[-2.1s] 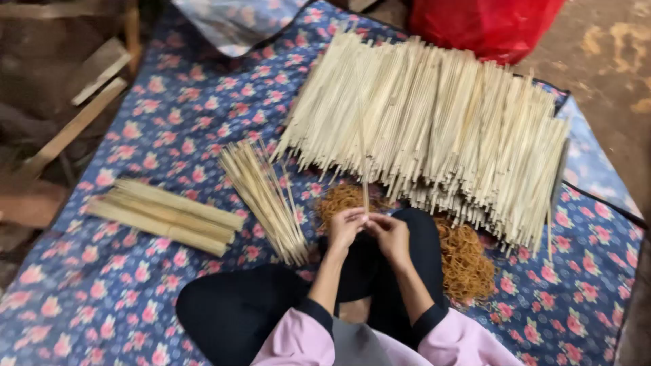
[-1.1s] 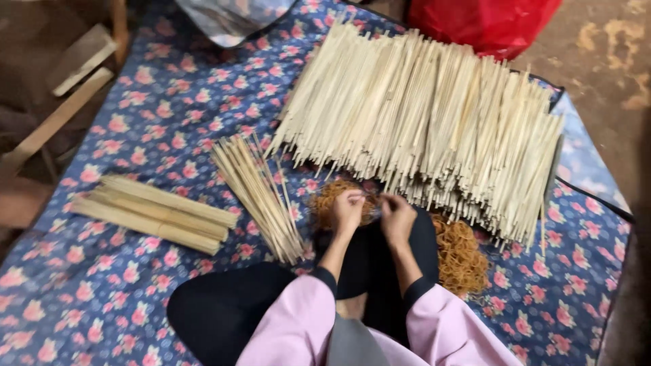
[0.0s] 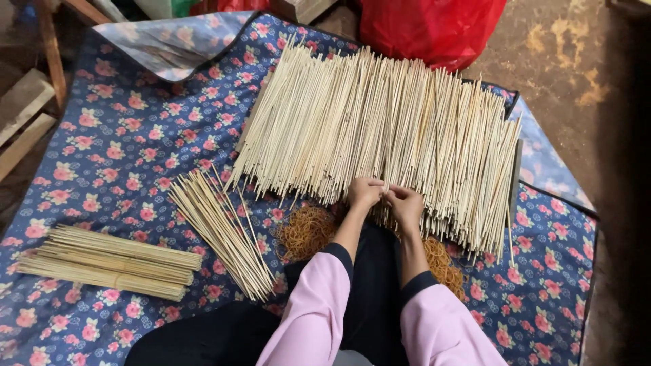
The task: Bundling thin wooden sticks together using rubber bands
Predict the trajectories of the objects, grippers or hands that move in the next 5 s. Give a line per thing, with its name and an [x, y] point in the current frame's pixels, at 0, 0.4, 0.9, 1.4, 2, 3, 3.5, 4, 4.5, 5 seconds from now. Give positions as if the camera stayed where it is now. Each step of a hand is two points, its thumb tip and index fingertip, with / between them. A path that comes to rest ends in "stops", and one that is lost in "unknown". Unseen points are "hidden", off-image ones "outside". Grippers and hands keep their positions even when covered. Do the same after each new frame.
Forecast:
few thin wooden sticks: [390, 137] [386, 137] [255, 207] hidden hidden hidden hidden hidden hidden hidden
few thin wooden sticks: hidden hidden hidden hidden hidden [356, 154] [242, 222] hidden hidden hidden
left hand: [381, 188]/[383, 182] [381, 184]/[380, 179] [286, 259]/[280, 252] [284, 246]/[276, 240] [368, 160]/[369, 155] [352, 210]/[349, 201] [276, 271]/[268, 264] [309, 232]/[304, 226] [396, 170]/[396, 163] [395, 171]/[394, 166]
right hand: [385, 194]/[387, 187] [383, 194]/[388, 185] [282, 268]/[280, 258] [282, 259]/[283, 251] [383, 158]/[384, 153] [346, 217]/[352, 210] [273, 276]/[272, 267] [315, 241]/[314, 235] [407, 162]/[410, 157] [394, 166]/[400, 160]

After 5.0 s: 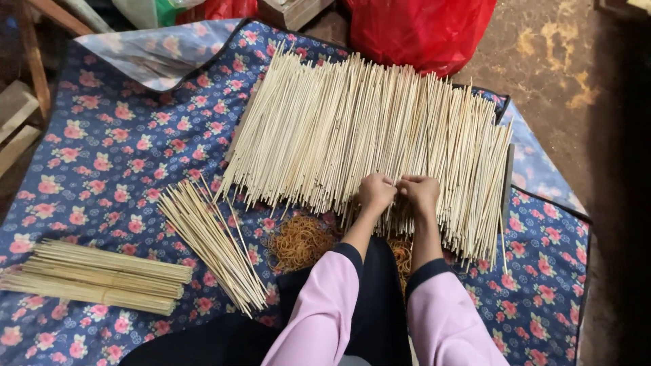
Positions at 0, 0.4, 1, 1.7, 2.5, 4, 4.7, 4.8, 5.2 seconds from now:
few thin wooden sticks: [403, 128] [387, 179] [241, 237] hidden hidden hidden hidden hidden hidden
few thin wooden sticks: hidden hidden hidden hidden hidden [417, 187] [409, 189] [399, 190] [240, 235]
left hand: [395, 188]/[393, 182] [368, 241]/[368, 231] [272, 289]/[267, 284] [383, 203]/[384, 198] [402, 165]/[409, 168] [399, 234]/[402, 232] [393, 236]/[399, 237] [383, 239]/[384, 235] [272, 278]/[273, 274]
right hand: [394, 183]/[400, 177] [366, 245]/[372, 238] [272, 300]/[273, 289] [407, 197]/[410, 190] [408, 174]/[411, 170] [397, 243]/[405, 236] [391, 248]/[400, 237] [380, 247]/[387, 236] [274, 286]/[273, 276]

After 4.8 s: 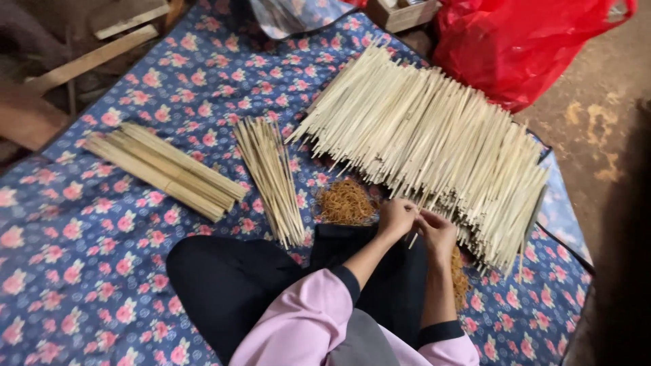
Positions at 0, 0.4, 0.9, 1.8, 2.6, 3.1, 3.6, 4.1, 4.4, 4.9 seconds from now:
few thin wooden sticks: [445, 173] [290, 173] hidden hidden hidden hidden hidden hidden hidden hidden
few thin wooden sticks: hidden hidden hidden hidden [445, 185] [309, 173] hidden hidden hidden hidden
left hand: [416, 210]/[418, 208] [303, 220]/[304, 217] [317, 217]/[312, 211] [432, 206]/[427, 199] [407, 229]/[413, 221] [319, 245]/[319, 233] [304, 222]/[302, 211] [430, 192]/[431, 191] [434, 195]/[435, 192] [438, 186]/[438, 189]
right hand: [412, 215]/[420, 210] [304, 226]/[305, 217] [324, 222]/[325, 214] [437, 199]/[443, 198] [422, 208]/[430, 209] [312, 223]/[315, 213] [306, 213]/[310, 206] [444, 191]/[449, 189] [439, 195]/[446, 192] [444, 191]/[452, 187]

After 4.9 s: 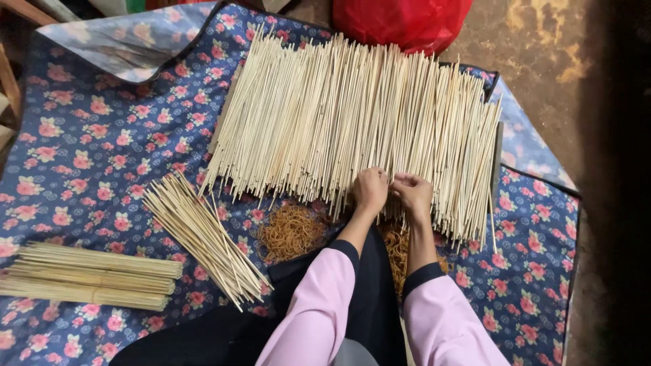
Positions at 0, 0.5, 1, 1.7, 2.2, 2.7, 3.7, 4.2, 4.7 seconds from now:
few thin wooden sticks: hidden [396, 134] [292, 208] hidden hidden hidden hidden hidden hidden
left hand: [383, 176]/[385, 178] [383, 186]/[386, 182] [310, 263]/[306, 253] [277, 258]/[273, 251] [380, 191]/[375, 186] [378, 187]/[377, 181] [285, 266]/[279, 257] [222, 266]/[202, 266] [226, 258]/[227, 257]
right hand: [388, 184]/[397, 174] [392, 192]/[395, 182] [302, 259]/[303, 247] [289, 245]/[287, 238] [391, 176]/[396, 172] [387, 178]/[388, 172] [279, 278]/[281, 267] [254, 242]/[252, 231] [212, 252]/[225, 234]

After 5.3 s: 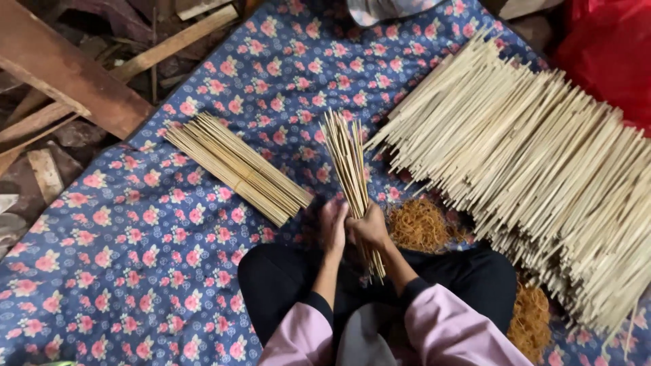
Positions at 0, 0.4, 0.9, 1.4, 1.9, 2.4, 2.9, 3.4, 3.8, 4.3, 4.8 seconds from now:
bundle of wooden sticks: [355, 195] [365, 212] [357, 212] [342, 223] [338, 212] [314, 240] [347, 267] [381, 275] [347, 291] [379, 288] [394, 283]
rubber band: hidden hidden hidden hidden hidden hidden [396, 244] [428, 283] [467, 263] [418, 259] [430, 268]
left hand: [347, 199]/[338, 194] [390, 209]/[378, 191] [380, 211]/[370, 203] [371, 218]/[354, 211] [386, 234]/[382, 192] [344, 227]/[339, 220] [377, 260]/[368, 249] [410, 275]/[400, 260] [381, 295]/[381, 263] [399, 290]/[395, 271] [411, 289]/[409, 259]
right hand: [344, 221]/[349, 209] [353, 224]/[359, 213] [355, 215]/[356, 208] [353, 217]/[349, 211] [383, 208]/[389, 203] [388, 225]/[391, 219] [387, 243]/[389, 238] [445, 280]/[441, 279] [451, 287]/[452, 240] [422, 285]/[429, 251] [471, 279]/[481, 252]

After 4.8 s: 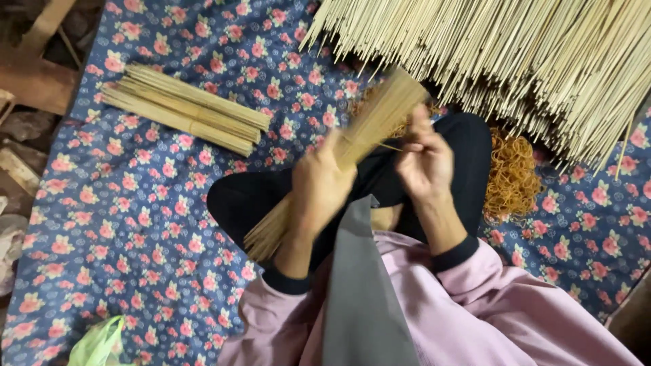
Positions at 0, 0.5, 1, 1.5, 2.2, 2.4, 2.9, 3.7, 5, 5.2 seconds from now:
bundle of wooden sticks: [334, 166] [330, 183] [287, 146] [338, 124] [341, 135] [337, 132] [341, 142] [323, 129] [347, 134] [349, 136]
rubber band: [372, 142] [373, 162] [378, 184] hidden hidden hidden hidden hidden hidden hidden
left hand: [349, 166]/[342, 137] [352, 187]/[364, 150] [354, 163]/[361, 169] [345, 84]/[346, 71] [349, 86]/[345, 95] [346, 86]/[342, 102] [339, 91]/[336, 102] [314, 69]/[316, 89] [373, 134]/[363, 128] [341, 120]/[353, 104]
right hand: [416, 139]/[421, 107] [466, 139]/[431, 99] [378, 220]/[382, 191] [361, 207]/[364, 199] [346, 184]/[349, 168] [344, 191]/[358, 194] [351, 193]/[357, 191] [351, 208]/[360, 208] [359, 217]/[365, 210] [375, 219]/[378, 209]

